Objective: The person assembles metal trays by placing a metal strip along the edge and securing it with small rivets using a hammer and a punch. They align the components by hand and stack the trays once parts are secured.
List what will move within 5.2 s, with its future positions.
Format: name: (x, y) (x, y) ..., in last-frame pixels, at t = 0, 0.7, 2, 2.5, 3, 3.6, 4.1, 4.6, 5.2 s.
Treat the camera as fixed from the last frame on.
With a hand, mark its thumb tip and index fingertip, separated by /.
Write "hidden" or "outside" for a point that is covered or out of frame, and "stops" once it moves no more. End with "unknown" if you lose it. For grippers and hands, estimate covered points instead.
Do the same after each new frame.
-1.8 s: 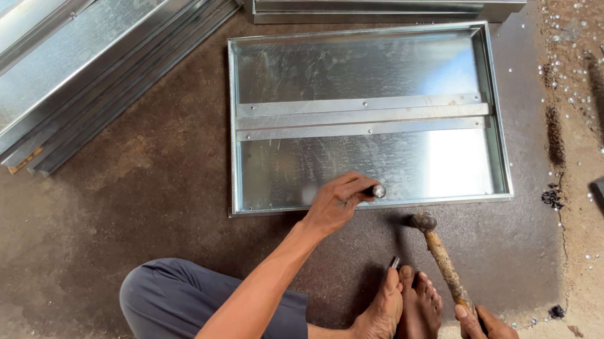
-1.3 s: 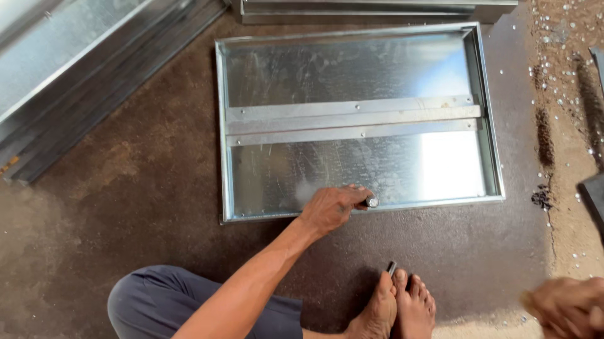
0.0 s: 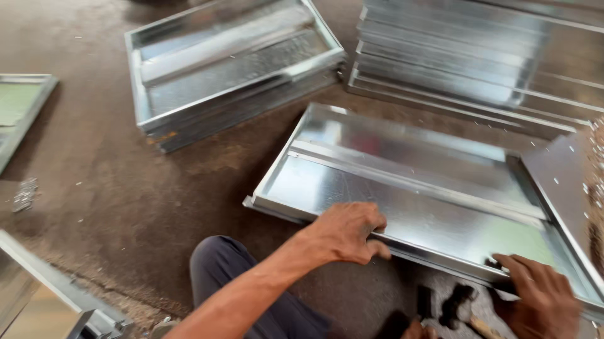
galvanized metal tray: (420, 193) (196, 16) (234, 16) stops
galvanized metal tray: hidden hidden outside outside (371, 156) (401, 166) (410, 167) (421, 158) (421, 158)
wooden-handled ball-peen hammer: (477, 322) (477, 322) (477, 322) (477, 322) (477, 322) (477, 322) (477, 322) (477, 322) outside
left hand: (380, 257)/(373, 230) (132, 43)/(131, 31) (75, 324)/(53, 324) outside (374, 198)/(324, 181) (445, 251)/(425, 239) (429, 261)/(439, 246) (440, 236)/(429, 224) (323, 219)/(326, 222)
right hand: (501, 285)/(507, 258) outside unknown

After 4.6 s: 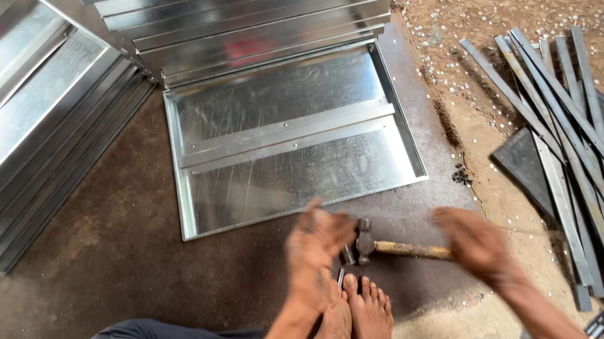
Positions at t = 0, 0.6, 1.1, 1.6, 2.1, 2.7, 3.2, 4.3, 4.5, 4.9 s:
wooden-handled ball-peen hammer: (406, 250) (415, 281) (442, 292) stops
flat metal strip with holes: hidden (295, 240) (312, 238) (336, 231) (328, 237) (313, 237) (319, 231) (303, 246) stops
left hand: (323, 230)/(319, 214) (237, 255)/(243, 253) (208, 272)/(187, 264) (222, 273)/(214, 257) (223, 273)/(216, 260) (215, 268)/(209, 257) (216, 268)/(213, 253) (197, 265)/(176, 265) (196, 265)/(174, 268) (197, 269)/(174, 270)
right hand: (454, 226)/(441, 220) (436, 278)/(437, 264) (463, 169)/(465, 168) (467, 165)/(473, 161) (372, 219)/(366, 217) (256, 266)/(246, 247) (264, 258)/(250, 243) (485, 175)/(487, 177) (477, 175)/(480, 167) (450, 188)/(459, 185)

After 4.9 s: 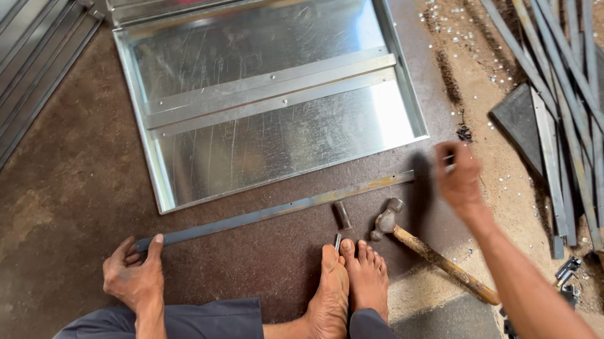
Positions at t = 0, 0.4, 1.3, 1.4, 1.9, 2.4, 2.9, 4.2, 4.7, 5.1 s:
wooden-handled ball-peen hammer: (434, 258) (434, 258) (434, 258) (434, 258) (434, 258) (434, 258) (434, 258) (434, 258) (459, 259) (476, 230)
thin steel punch: (338, 242) (338, 242) (338, 242) (338, 242) (338, 242) (338, 242) (338, 242) (338, 242) (326, 264) (362, 162)
flat metal strip with holes: (276, 211) (277, 209) (281, 200) (281, 199) (300, 186) (294, 181) (291, 182) (299, 186) hidden hidden
left hand: (158, 240)/(130, 242) (157, 239)/(130, 247) (160, 238)/(134, 245) (160, 236)/(134, 238) (162, 231)/(145, 211) (147, 226)/(151, 207) (153, 224)/(153, 213) (277, 257)/(294, 242) (302, 255)/(327, 245) (361, 184)/(365, 167)
right hand: (434, 150)/(442, 147) (409, 172)/(418, 161) (415, 163)/(418, 157) (416, 161)/(419, 154) (430, 157)/(435, 150) (424, 150)/(420, 132) (418, 141)/(409, 137) (440, 204)/(443, 192) (470, 297)/(472, 293) (474, 276)/(468, 280)

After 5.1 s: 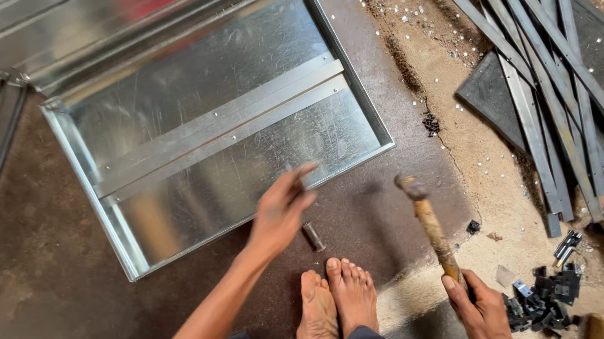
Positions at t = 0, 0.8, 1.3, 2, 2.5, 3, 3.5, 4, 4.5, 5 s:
wooden-handled ball-peen hammer: (436, 237) (499, 166) (510, 198) (443, 236) (438, 224) (427, 193) (421, 195) (415, 246) (400, 233) (273, 227)
short thick steel rivet setter: (313, 236) hidden hidden (324, 238) (381, 139) (378, 144) (376, 133) (304, 225) (303, 246) (303, 246)
thin steel punch: (298, 184) (390, 123) (399, 121) (462, 159) (462, 159) (462, 159) (462, 159) (489, 196) (167, 320) outside
left hand: (311, 199)/(315, 181) (374, 143)/(388, 132) (367, 149)/(387, 138) (304, 240)/(323, 226) (362, 144)/(382, 133) (360, 142)/(379, 133) (366, 135)/(378, 130) (313, 232)/(305, 220) (271, 231)/(282, 231) (85, 268)/(86, 262)
right hand: (449, 276)/(446, 279) (500, 224)/(484, 235) (487, 242)/(473, 233) (455, 270)/(453, 282) (453, 260)/(451, 274) (433, 242)/(427, 248) (433, 260)/(432, 255) (468, 210)/(477, 202) (370, 233)/(369, 222) (278, 257)/(292, 255)

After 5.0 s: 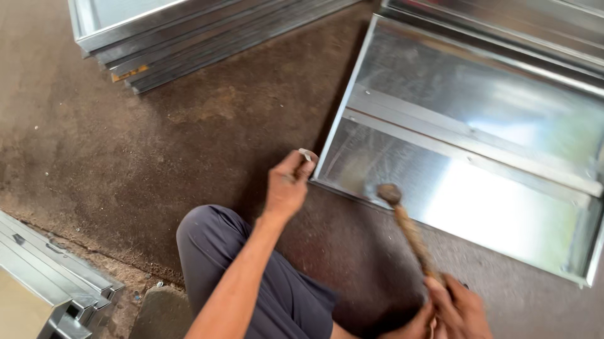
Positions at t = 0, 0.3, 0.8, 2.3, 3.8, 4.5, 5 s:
wooden-handled ball-peen hammer: (415, 243) (382, 207) (410, 204) (542, 294) (399, 188) (544, 241) (513, 225)
short thick steel rivet setter: (463, 286) (463, 286) hidden (445, 260) (333, 158) stops
thin steel punch: (305, 158) (299, 136) (325, 150) (371, 264) stops
left hand: (311, 156)/(312, 153) (316, 155)/(314, 155) (327, 169)/(334, 157) (445, 274)/(444, 253) (326, 164)/(334, 144) (327, 166)/(335, 149) (328, 164)/(337, 148)
right hand: (432, 274)/(430, 281) (395, 237)/(405, 247) (421, 234)/(422, 255) (450, 299)/(456, 300) (432, 233)/(430, 237) (484, 238)/(475, 247) (438, 232)/(438, 237)

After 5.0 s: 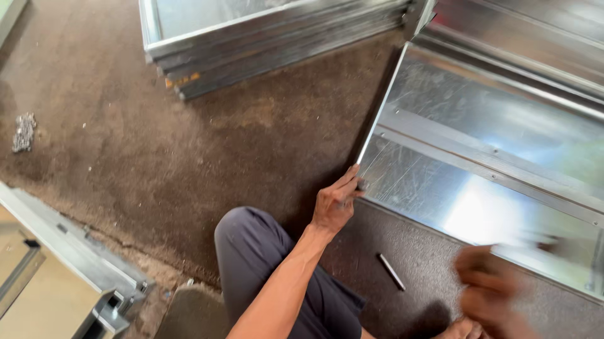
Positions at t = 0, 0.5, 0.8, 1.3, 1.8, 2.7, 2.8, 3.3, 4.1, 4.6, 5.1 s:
galvanized metal tray: (493, 168) (493, 168) (505, 178) (455, 178) (578, 116) outside (594, 81) (603, 92) (525, 180) (533, 179) (533, 179)
wooden-handled ball-peen hammer: (528, 259) (506, 337) (506, 337) (506, 337) (506, 337) (506, 337) (506, 337) (506, 337) (506, 337) (495, 338) (483, 322)
short thick steel rivet setter: (361, 186) (396, 272) hidden hidden hidden (444, 329) stops
thin steel punch: (392, 271) (392, 271) (392, 271) (392, 271) (392, 271) (392, 271) (392, 271) (392, 271) (392, 271) (378, 303) (480, 223)
left hand: (351, 192)/(360, 177) (391, 275)/(399, 263) (412, 266)/(415, 260) (480, 267)/(478, 235) outside outside outside outside (422, 241)/(427, 231) (356, 288)/(378, 286) (475, 225)/(473, 219)
right hand: (457, 262)/(456, 267) (444, 297)/(444, 297) (494, 323)/(496, 317) outside outside (391, 206)/(379, 190) (456, 185)/(443, 168) outside (467, 267)/(456, 262) outside outside

